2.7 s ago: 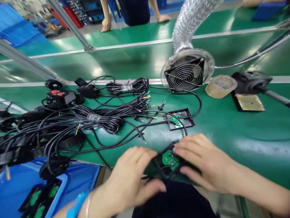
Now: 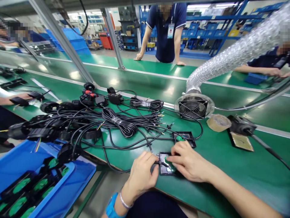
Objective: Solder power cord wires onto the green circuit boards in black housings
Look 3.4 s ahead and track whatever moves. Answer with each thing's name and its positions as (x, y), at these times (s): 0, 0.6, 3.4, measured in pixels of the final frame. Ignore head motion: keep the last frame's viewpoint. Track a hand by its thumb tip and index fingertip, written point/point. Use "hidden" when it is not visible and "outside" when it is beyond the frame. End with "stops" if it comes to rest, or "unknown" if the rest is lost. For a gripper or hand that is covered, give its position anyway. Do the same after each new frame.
black housing with green circuit board: (168, 164) (180, 156) hidden
black housing with green circuit board: (184, 140) (182, 138) outside
left hand: (156, 164)/(158, 163) (164, 153)/(170, 144) unknown
right hand: (178, 160)/(170, 158) (199, 146)/(189, 141) unknown

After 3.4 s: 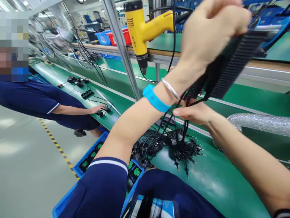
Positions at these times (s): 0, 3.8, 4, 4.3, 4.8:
black housing with green circuit board: (238, 64) (89, 105) (67, 84) stops
black housing with green circuit board: (213, 70) hidden (86, 72) (106, 89) (113, 113)
coiled black power cord: hidden (114, 111) (83, 97) stops
left hand: (209, 40)/(197, 47) (92, 107)/(94, 106) (96, 106)/(98, 106) (107, 123)/(108, 123) (105, 157)/(107, 159)

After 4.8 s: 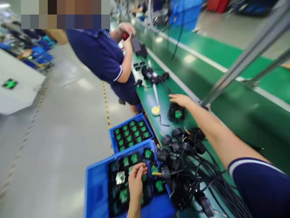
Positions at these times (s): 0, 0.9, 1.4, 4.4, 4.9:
black housing with green circuit board: hidden (135, 164) (125, 199) hidden hidden
black housing with green circuit board: hidden (133, 170) (133, 199) hidden hidden
left hand: (143, 168)/(143, 166) (136, 170)/(135, 165) (130, 211)/(128, 206) outside outside

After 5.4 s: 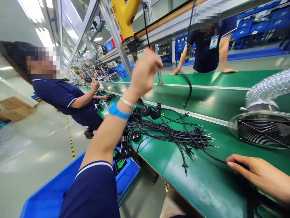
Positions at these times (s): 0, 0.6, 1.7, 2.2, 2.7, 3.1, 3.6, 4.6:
black housing with green circuit board: hidden (267, 183) (267, 183) (267, 183) (270, 188) (279, 190) (279, 190) (282, 190)
black cable with stripped wire ends: (181, 76) (155, 138) (172, 105) (218, 161) (199, 151) (199, 151) (199, 151) (210, 161)
black cable with stripped wire ends: hidden (223, 158) (223, 158) (223, 158) (222, 152) (222, 150) (225, 150) (236, 156)
left hand: (152, 70)/(160, 72) (149, 141)/(149, 137) (162, 91)/(161, 92) (199, 148)/(204, 140) (267, 184)/(269, 189) (271, 186)/(265, 186) (279, 189)/(269, 189) outside/(284, 201)

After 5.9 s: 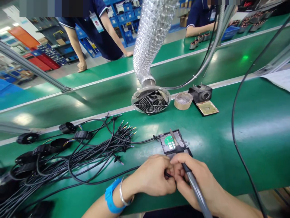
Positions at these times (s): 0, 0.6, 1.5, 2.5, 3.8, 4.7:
soldering iron: (190, 177) (192, 159) (192, 149) (196, 146) (193, 148) (198, 149)
black cable with stripped wire ends: (122, 174) (118, 171) (127, 158) stops
left hand: (169, 180)/(168, 180) (167, 161)/(174, 159) (166, 145)/(170, 144) (164, 144)/(169, 143) stops
right hand: (179, 175)/(174, 167) (180, 155)/(178, 151) (185, 147)/(179, 140) (193, 152)/(185, 146) (189, 152)/(179, 149) (193, 153)/(183, 151)

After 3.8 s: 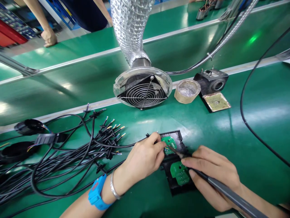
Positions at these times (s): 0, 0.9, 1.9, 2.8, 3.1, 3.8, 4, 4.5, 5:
soldering iron: (215, 183) (223, 187) (222, 186) (225, 186) (224, 186) (220, 190) (228, 187) (224, 181) (191, 173)
left hand: (161, 149)/(166, 146) (162, 149)/(165, 146) (165, 149)/(165, 150) (163, 147)/(165, 150) (163, 148)/(165, 150) (164, 149)/(164, 151) (164, 149)/(164, 151) (165, 151)/(166, 153) (166, 151)/(165, 155)
right hand: (196, 169)/(184, 165) (204, 172)/(190, 170) (200, 173)/(189, 169) (201, 171)/(189, 165) (201, 172)/(189, 166) (200, 175)/(189, 172) (203, 173)/(192, 168) (198, 162)/(191, 151) (183, 157)/(176, 149)

